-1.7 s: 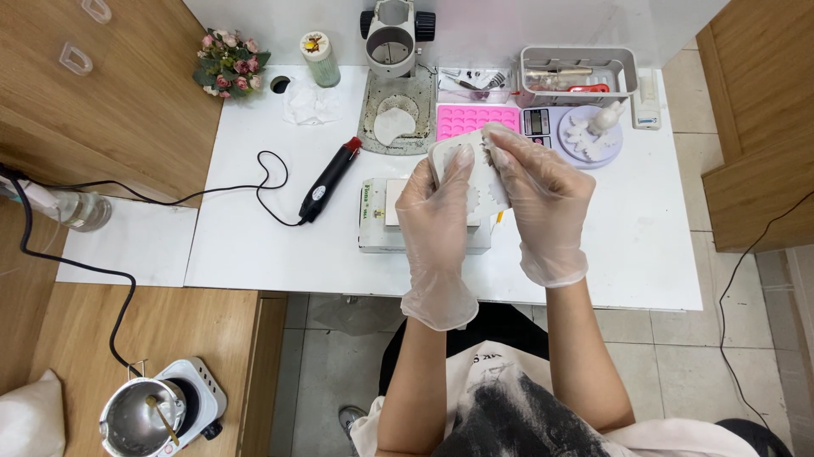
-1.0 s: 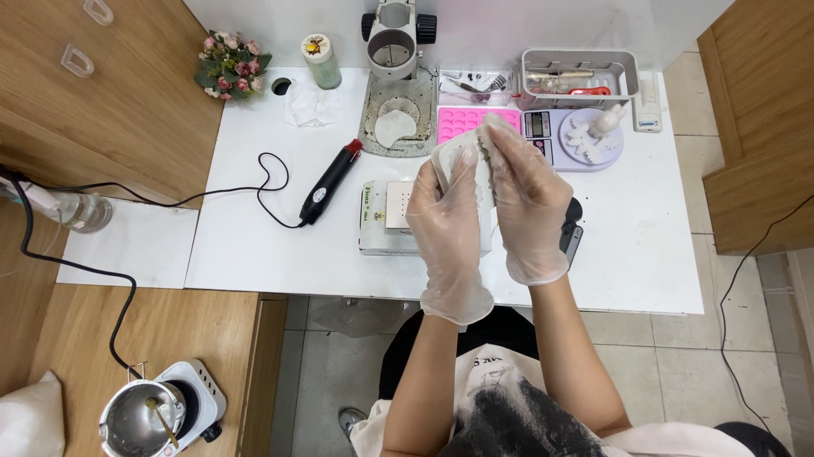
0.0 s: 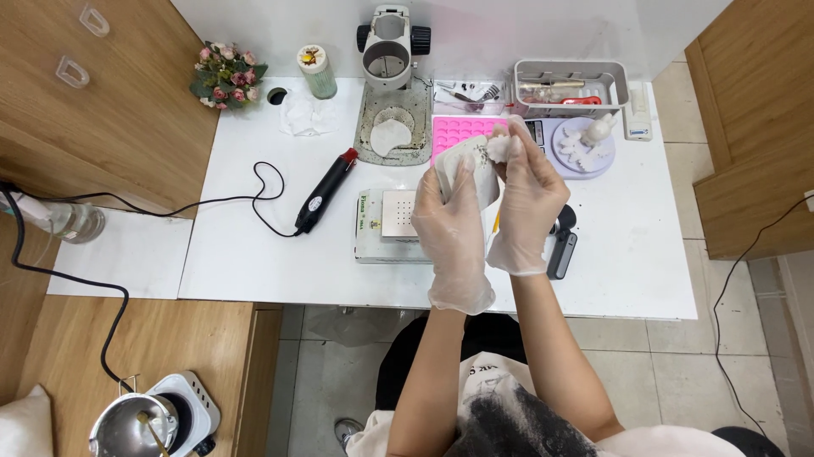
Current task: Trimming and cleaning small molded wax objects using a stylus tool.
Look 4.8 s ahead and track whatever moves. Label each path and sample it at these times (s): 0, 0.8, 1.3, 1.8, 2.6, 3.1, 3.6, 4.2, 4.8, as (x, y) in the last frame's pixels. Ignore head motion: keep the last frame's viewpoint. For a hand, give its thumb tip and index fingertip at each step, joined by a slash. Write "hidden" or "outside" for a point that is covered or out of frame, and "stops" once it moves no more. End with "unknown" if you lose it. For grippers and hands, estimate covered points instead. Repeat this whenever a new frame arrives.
white four-cavity silicone mold: (468, 174) (416, 177) (420, 176) (430, 167) (484, 175) (479, 172) (477, 176) (476, 185) (432, 178)
small white wax flower: (500, 147) (485, 161) (467, 191) (461, 196) stops
small white wax flower: hidden (437, 178) (440, 175) (451, 160) (506, 155) (499, 153) (500, 158) (497, 164) (491, 157)
left hand: (466, 164)/(461, 162) (395, 163)/(402, 159) (400, 164)/(405, 162) (409, 160)/(416, 158) (484, 191)/(468, 156) (479, 186)/(459, 152) (480, 186)/(466, 159) (477, 190)/(466, 166) (431, 179)/(418, 163)
right hand: (514, 145)/(513, 126) (488, 167)/(486, 146) (465, 205)/(468, 181) (495, 164)/(489, 154) (522, 159)/(534, 131) (495, 179)/(507, 133) (499, 164)/(500, 139) (498, 170)/(498, 143) (509, 151)/(498, 148)

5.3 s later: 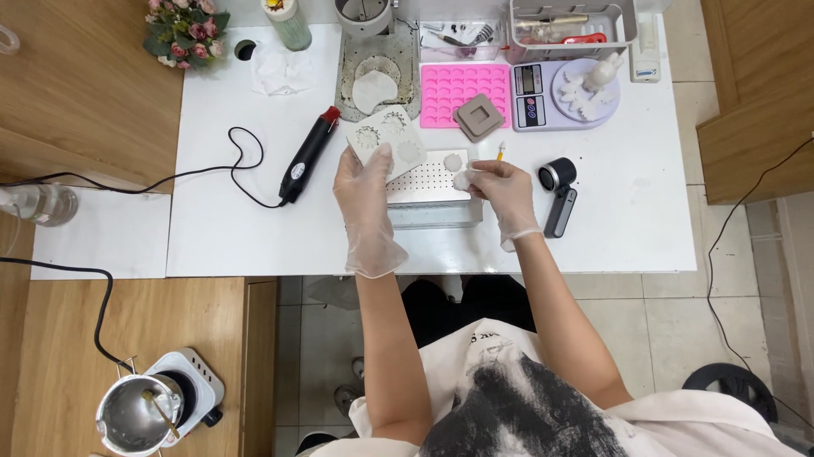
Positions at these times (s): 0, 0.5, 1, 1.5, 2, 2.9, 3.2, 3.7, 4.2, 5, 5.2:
white four-cavity silicone mold: (385, 145) (405, 141) (466, 159) (455, 156) (461, 162) (408, 161) (328, 183) (307, 163) (366, 145) (450, 131) (456, 130)
small white wax flower: (408, 151) (425, 144) (483, 149) hidden hidden (502, 109) (468, 134) (426, 156) (434, 167) stops
small white wax flower: hidden hidden (470, 183) hidden hidden hidden hidden hidden (403, 139) hidden hidden
left hand: (385, 150)/(370, 134) (397, 140)/(383, 134) (444, 146)/(434, 139) (458, 159)/(444, 138) (461, 164)/(448, 147) (394, 151)/(407, 142) (350, 156)/(361, 172) (309, 155)/(333, 144) (353, 149)/(360, 130) (442, 147)/(435, 126) (449, 150)/(438, 125)
right hand: (471, 171)/(473, 167) (508, 133)/(496, 140) (497, 137)/(494, 120) (483, 153)/(479, 122) (477, 151)/(482, 118) (526, 103)/(505, 99) (476, 123)/(465, 124) (417, 156)/(415, 152) (475, 80)/(466, 81) (482, 151)/(499, 107) (499, 140)/(508, 110)

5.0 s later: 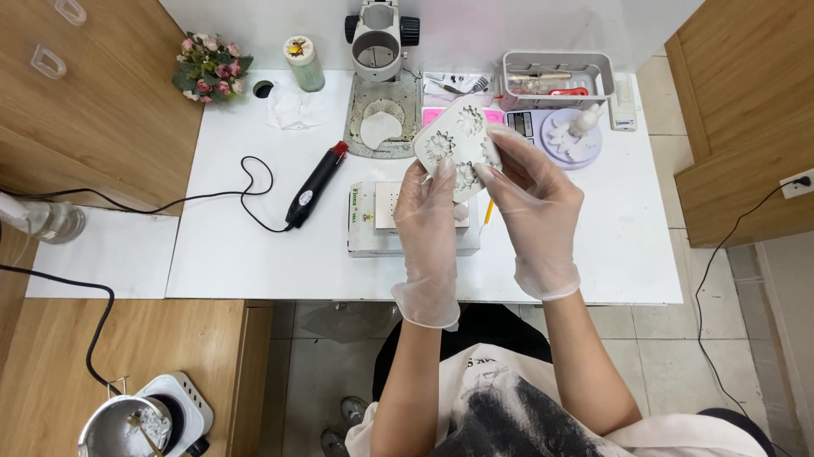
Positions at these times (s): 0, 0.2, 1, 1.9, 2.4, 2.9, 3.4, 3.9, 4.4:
white four-cavity silicone mold: (457, 149) (461, 148) (459, 158) (310, 231) (317, 256) (323, 249) (321, 258) stops
small white wax flower: (460, 211) (460, 211) (460, 211) (460, 211) (460, 211) (466, 204) (459, 191) (471, 187) (492, 193)
small white wax flower: hidden hidden (502, 150) (430, 218) stops
left hand: (445, 168)/(439, 150) (452, 170)/(442, 149) (444, 170)/(441, 158) (298, 236)/(305, 236) (311, 262)/(302, 264) (321, 256)/(280, 259) (453, 194)/(456, 195) (450, 179)/(476, 192) (473, 177)/(482, 201)
right hand: (482, 170)/(497, 132) (497, 161)/(504, 136) (526, 143)/(513, 136) (428, 217)/(430, 209) (488, 175)/(483, 170) (462, 195)/(478, 204) (465, 173)/(472, 181) (512, 165)/(487, 183) (514, 172)/(502, 188)

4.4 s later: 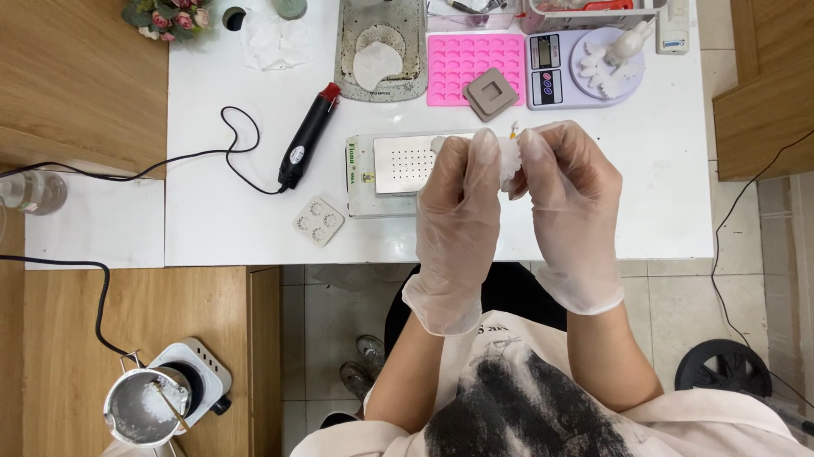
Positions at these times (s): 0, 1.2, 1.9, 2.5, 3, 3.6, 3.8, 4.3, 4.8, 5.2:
small white wax flower: (505, 157) (505, 145) (545, 156) (541, 182) (524, 234) (560, 201) (537, 193) (540, 193) (553, 188) (555, 188)
yellow stylus tool with white tips: (514, 132) (580, 119) (799, 193) (763, 242) (719, 372) (725, 281) (716, 266) (712, 241) (700, 241) (704, 245)
left hand: (483, 144)/(492, 172) (480, 140)/(499, 109) (551, 167)/(541, 124) (530, 188)/(550, 152) (506, 244)/(552, 224) (557, 206)/(570, 167) (541, 208)/(533, 160) (547, 227)/(530, 137) (532, 192)/(556, 147) (537, 193)/(557, 149)
right hand: (536, 137)/(518, 155) (570, 123)/(556, 133) (795, 196)/(736, 207) (699, 217)/(692, 220) (592, 306)/(646, 317) (643, 233)/(665, 250) (645, 228)/(667, 237) (643, 213)/(671, 223) (627, 217)/(655, 227) (634, 221)/(662, 228)

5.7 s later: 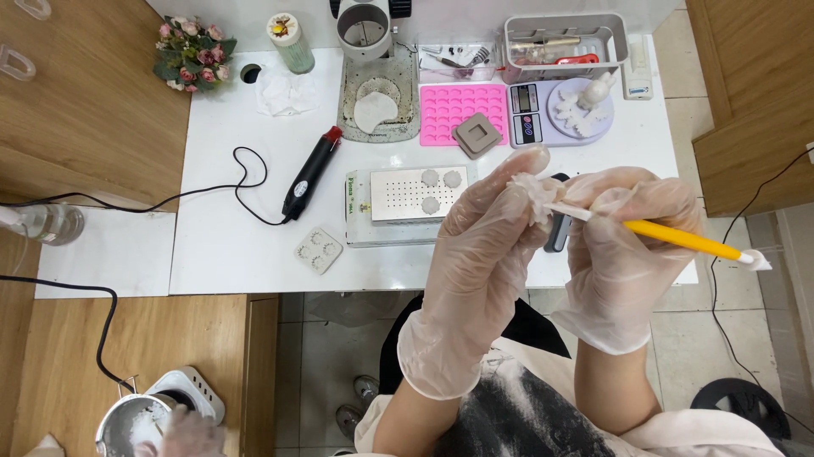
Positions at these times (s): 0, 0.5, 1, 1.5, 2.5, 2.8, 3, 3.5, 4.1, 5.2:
small white wax flower: (532, 197) (523, 191) (533, 198) (532, 200) (536, 205) (543, 202) (524, 189) (532, 195) (561, 211) (527, 193)
yellow stylus tool with white tips: (659, 232) (646, 228) (675, 256) (664, 206) (654, 193) (641, 185) (660, 195) (645, 260) (645, 276) (634, 248)
left hand: (514, 193)/(532, 159) (508, 189)/(528, 154) (515, 195)/(535, 151) (512, 196)/(525, 163) (516, 197)/(530, 171) (527, 196)/(539, 172) (511, 193)/(516, 171) (510, 197)/(512, 180) (540, 207)/(542, 179) (514, 195)/(510, 168)
right hand: (594, 211)/(624, 221) (580, 201)/(609, 216) (613, 217)/(635, 234) (625, 196)/(621, 207) (598, 196)/(609, 202) (607, 189)/(604, 193) (629, 186)/(630, 194) (585, 217)/(605, 229) (602, 220)/(642, 239) (581, 200)/(615, 217)

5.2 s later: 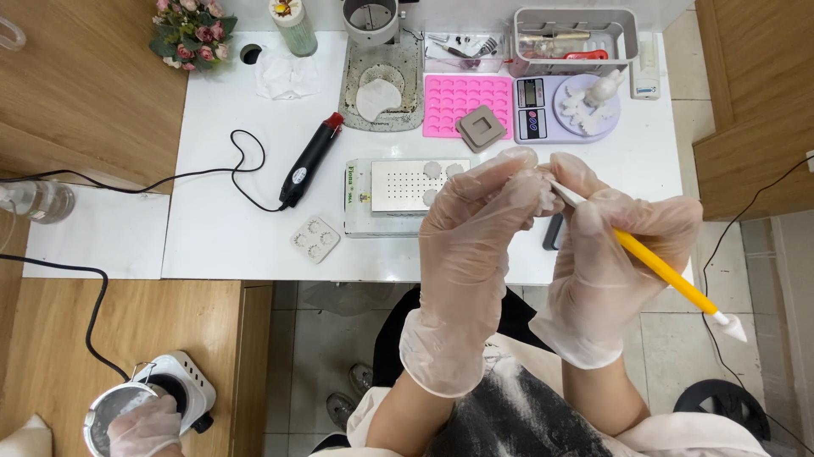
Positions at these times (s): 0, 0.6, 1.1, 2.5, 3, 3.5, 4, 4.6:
small white wax flower: (537, 193) (498, 165) (423, 152) (218, 243) (249, 205) (568, 160) (655, 181) (608, 173)
yellow stylus tool with white tips: (644, 255) (581, 209) (495, 192) outside (221, 162) (707, 208) (771, 243) (745, 223)
left hand: (524, 194)/(520, 165) (479, 166)/(478, 146) (407, 154)/(408, 140) (142, 399)/(141, 411) (180, 327)/(174, 303) (580, 171)/(563, 122) (649, 179)/(637, 156) (601, 170)/(595, 138)
right hand: (592, 202)/(626, 221) (530, 165)/(555, 172) (441, 152)/(464, 158) outside (183, 190)/(201, 192) (659, 189)/(666, 188) (697, 220)/(734, 217) (672, 195)/(706, 195)

